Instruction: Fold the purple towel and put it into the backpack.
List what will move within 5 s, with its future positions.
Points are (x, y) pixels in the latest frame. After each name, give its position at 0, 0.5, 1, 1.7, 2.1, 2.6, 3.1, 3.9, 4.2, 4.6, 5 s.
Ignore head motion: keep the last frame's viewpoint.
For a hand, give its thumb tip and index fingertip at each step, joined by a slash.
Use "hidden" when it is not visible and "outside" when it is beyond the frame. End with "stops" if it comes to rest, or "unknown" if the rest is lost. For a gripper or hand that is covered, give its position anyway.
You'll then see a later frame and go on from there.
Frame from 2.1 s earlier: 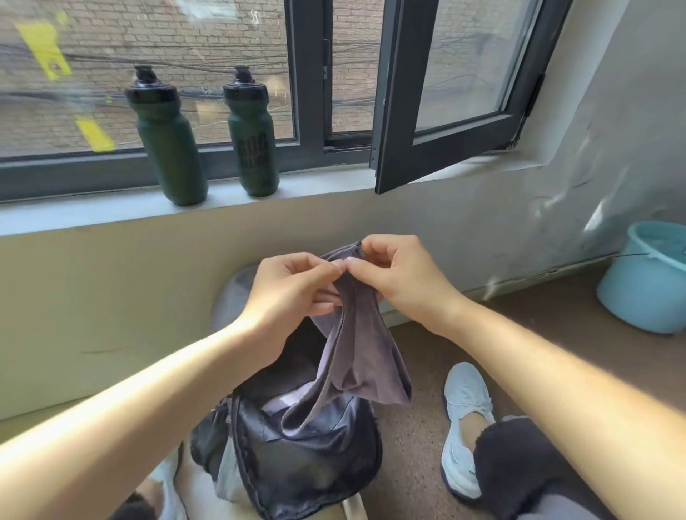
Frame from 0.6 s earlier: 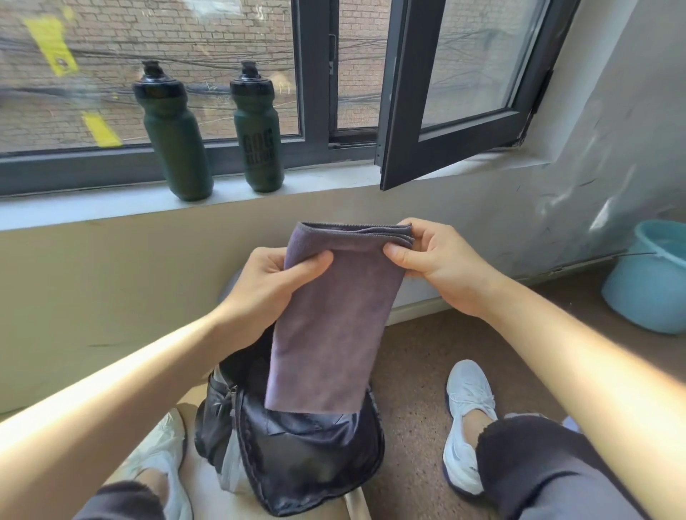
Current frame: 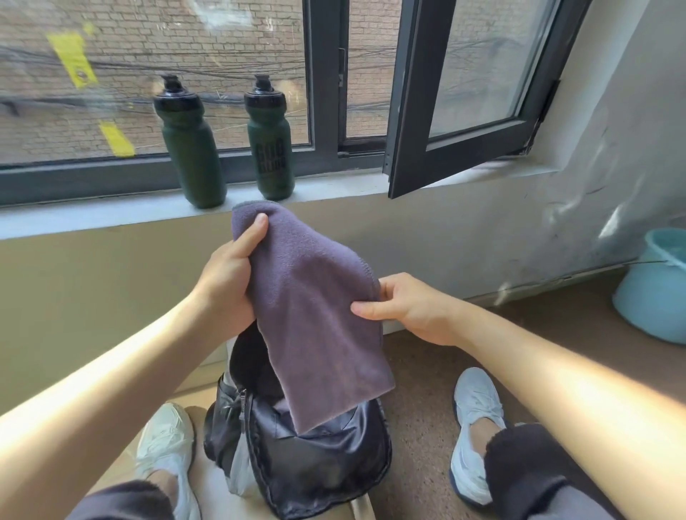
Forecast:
purple towel: (316, 311) (366, 305) (356, 291) (338, 271) (338, 261) (346, 317) (338, 310) (354, 285) (355, 284) (323, 328) (310, 346)
left hand: (269, 214)/(292, 229) (318, 263)/(348, 285) (328, 272)/(304, 293) (319, 278)/(304, 244) (309, 271)/(311, 243) (326, 297)/(342, 277) (320, 277)/(330, 291) (344, 270)/(328, 255) (369, 315)/(342, 241) (311, 365)/(330, 334) (280, 357)/(307, 348)
right hand: (354, 310)/(345, 305) (383, 240)/(370, 242) (388, 250)/(386, 260) (377, 279)/(373, 231) (384, 260)/(394, 224) (353, 294)/(343, 279) (354, 294)/(326, 269) (357, 238)/(335, 248) (378, 231)/(339, 260) (354, 322)/(355, 337) (358, 384)/(360, 376)

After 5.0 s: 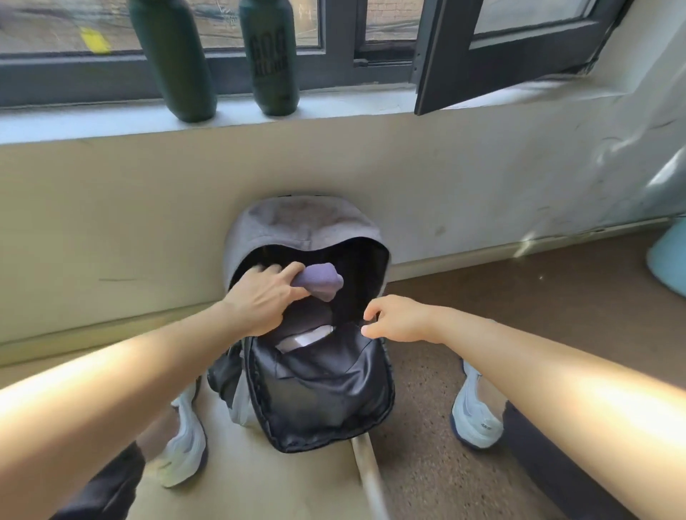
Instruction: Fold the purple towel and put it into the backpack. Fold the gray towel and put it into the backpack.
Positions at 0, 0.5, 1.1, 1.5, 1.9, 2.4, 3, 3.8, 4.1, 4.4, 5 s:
purple towel: (313, 287) (310, 310) (306, 310) (297, 313) stops
gray towel: hidden (537, 392) (537, 392) (537, 392) (537, 392) (537, 392) (529, 400) (460, 411) (409, 397) (281, 296) (217, 270)
white towel: hidden (585, 407) (585, 407) (585, 407) (585, 407) (603, 433) (600, 433) (563, 404) (537, 386) (478, 363) (365, 206)
left hand: (280, 298)/(309, 290) (312, 329)/(303, 302) (322, 319)/(310, 297) (348, 329)/(343, 305) (452, 367)/(456, 369) (477, 407)/(483, 415) (471, 419)/(475, 425) (513, 378)/(497, 333) (448, 319)/(452, 308) (316, 193)/(302, 202) (227, 169)/(221, 205)
right hand: (363, 329)/(365, 321) (361, 355)/(377, 338) (369, 370)/(369, 360) (418, 367)/(427, 350) (561, 367)/(563, 366) (577, 425)/(571, 413) (542, 448)/(533, 404) (507, 355)/(530, 352) (485, 309)/(481, 289) (490, 207)/(518, 234) (381, 50)/(392, 81)

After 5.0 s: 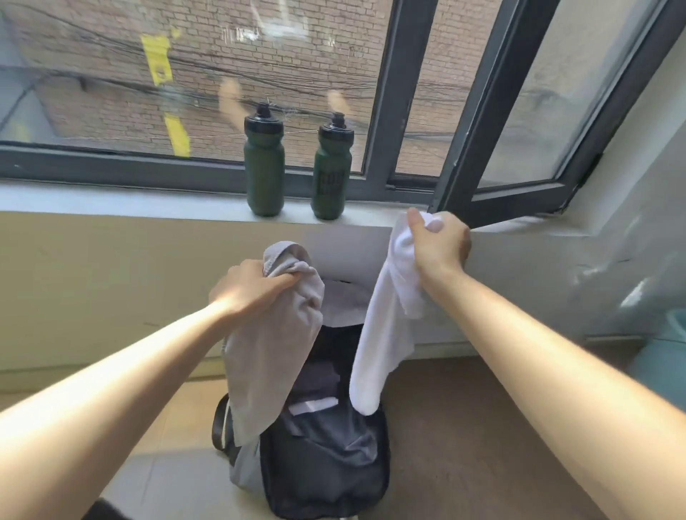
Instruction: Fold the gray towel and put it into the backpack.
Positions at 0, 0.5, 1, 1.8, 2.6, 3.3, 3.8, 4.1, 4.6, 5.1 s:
gray towel: (273, 338) (268, 341) (268, 341) (294, 341) (358, 368) (391, 351) (344, 375) (369, 369) (385, 337) (334, 368)
white towel: (391, 306) (345, 313) (347, 318) (371, 314) hidden hidden (399, 308) stops
left hand: (301, 269)/(284, 288) (290, 289)/(276, 301) (287, 292)/(275, 304) (311, 302)/(321, 290) (370, 303)/(371, 312) (300, 331)/(278, 335) (384, 312)/(367, 322) (347, 342)/(328, 341) (347, 287)/(318, 292) (364, 286)/(364, 297)
right hand: (414, 208)/(419, 225) (348, 303)/(359, 274) (370, 288)/(367, 290) (400, 306)/(401, 282) (380, 293)/(376, 301) (481, 247)/(498, 277) (367, 328)/(365, 323) (404, 288)/(427, 298) (442, 281)/(444, 286) (412, 327)/(380, 297)

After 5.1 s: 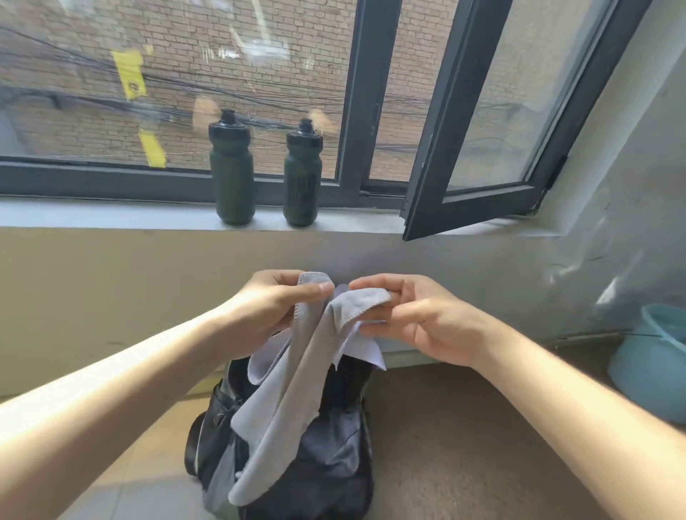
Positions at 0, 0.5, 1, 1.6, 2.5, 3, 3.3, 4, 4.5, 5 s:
gray towel: (300, 375) (330, 381) (327, 397) (340, 421) (392, 390) (371, 378) (373, 352) (406, 347) (421, 354) (428, 352)
left hand: (331, 288)/(332, 300) (341, 296)/(346, 294) (345, 306)/(355, 303) (358, 332)/(356, 325) (374, 329)/(343, 342) (357, 342)/(328, 348) (345, 335)/(317, 351) (374, 358)/(355, 367) (378, 351)/(349, 364) (362, 369)/(316, 358)
right hand: (381, 328)/(347, 298) (351, 288)/(355, 305) (347, 309)/(378, 331) (367, 335)/(371, 351) (371, 291)/(371, 306) (406, 279)/(400, 288) (439, 270)/(428, 276) (439, 253)/(427, 256) (442, 241)/(433, 244) (501, 249)/(489, 250)

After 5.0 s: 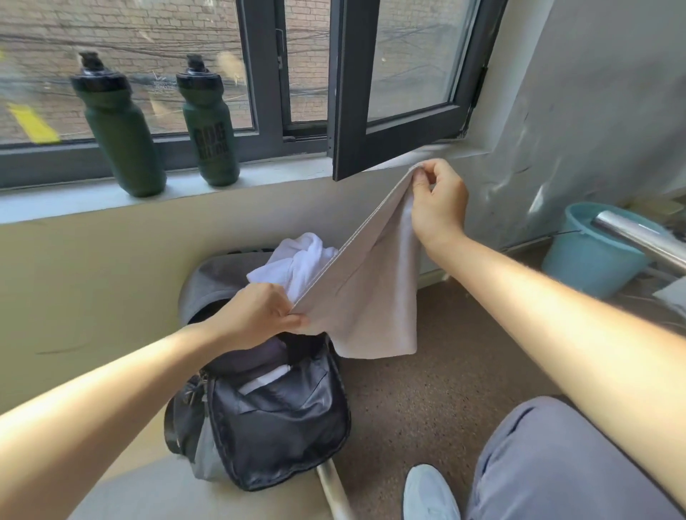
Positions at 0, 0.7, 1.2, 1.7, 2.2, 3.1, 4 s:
gray towel: (370, 284) (315, 289) (302, 310) (293, 325) (329, 313) (297, 323) (335, 261)
left hand: (309, 315)/(262, 315) (237, 246)/(226, 256) (277, 241)/(268, 251) (299, 246)/(306, 253) (278, 349)/(294, 269) (282, 234)/(285, 243) (278, 317)/(279, 314)
right hand: (423, 170)/(414, 174) (391, 217)/(389, 228) (314, 226)/(319, 235) (289, 273)/(306, 252) (327, 267)/(334, 253) (309, 262)/(298, 258) (394, 178)/(388, 182)

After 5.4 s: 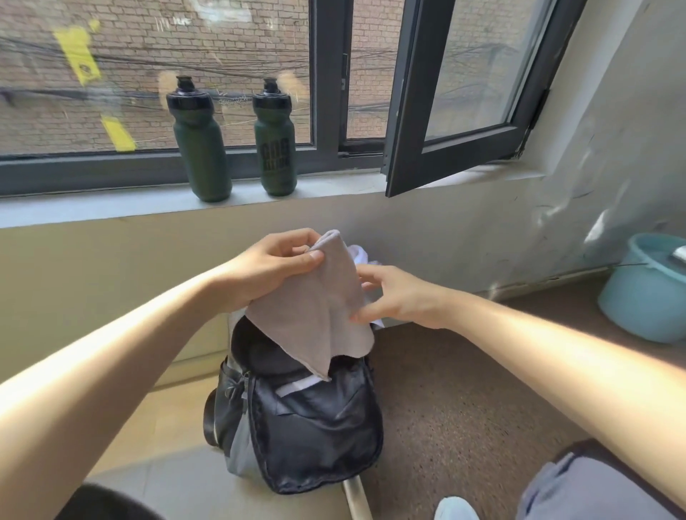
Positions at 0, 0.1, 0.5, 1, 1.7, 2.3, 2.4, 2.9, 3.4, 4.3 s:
gray towel: (316, 306) (321, 312) (308, 302) (326, 296) (360, 278) (343, 289) (339, 281) (346, 290) (358, 268) (325, 313)
left hand: (325, 252)/(329, 262) (316, 245)/(323, 256) (263, 218)/(273, 225) (327, 248)/(322, 253) (313, 245)/(306, 228) (325, 247)/(333, 253) (315, 237)/(327, 245) (344, 282)/(310, 258) (355, 285)/(354, 228) (347, 327)/(353, 265)
right hand: (352, 318)/(336, 288) (353, 321)/(341, 299) (367, 351)/(363, 347) (354, 263)/(347, 273) (371, 224)/(350, 238) (371, 235)/(349, 250) (361, 249)/(345, 254) (352, 259)/(354, 265) (376, 222)/(335, 254) (343, 273)/(352, 328)

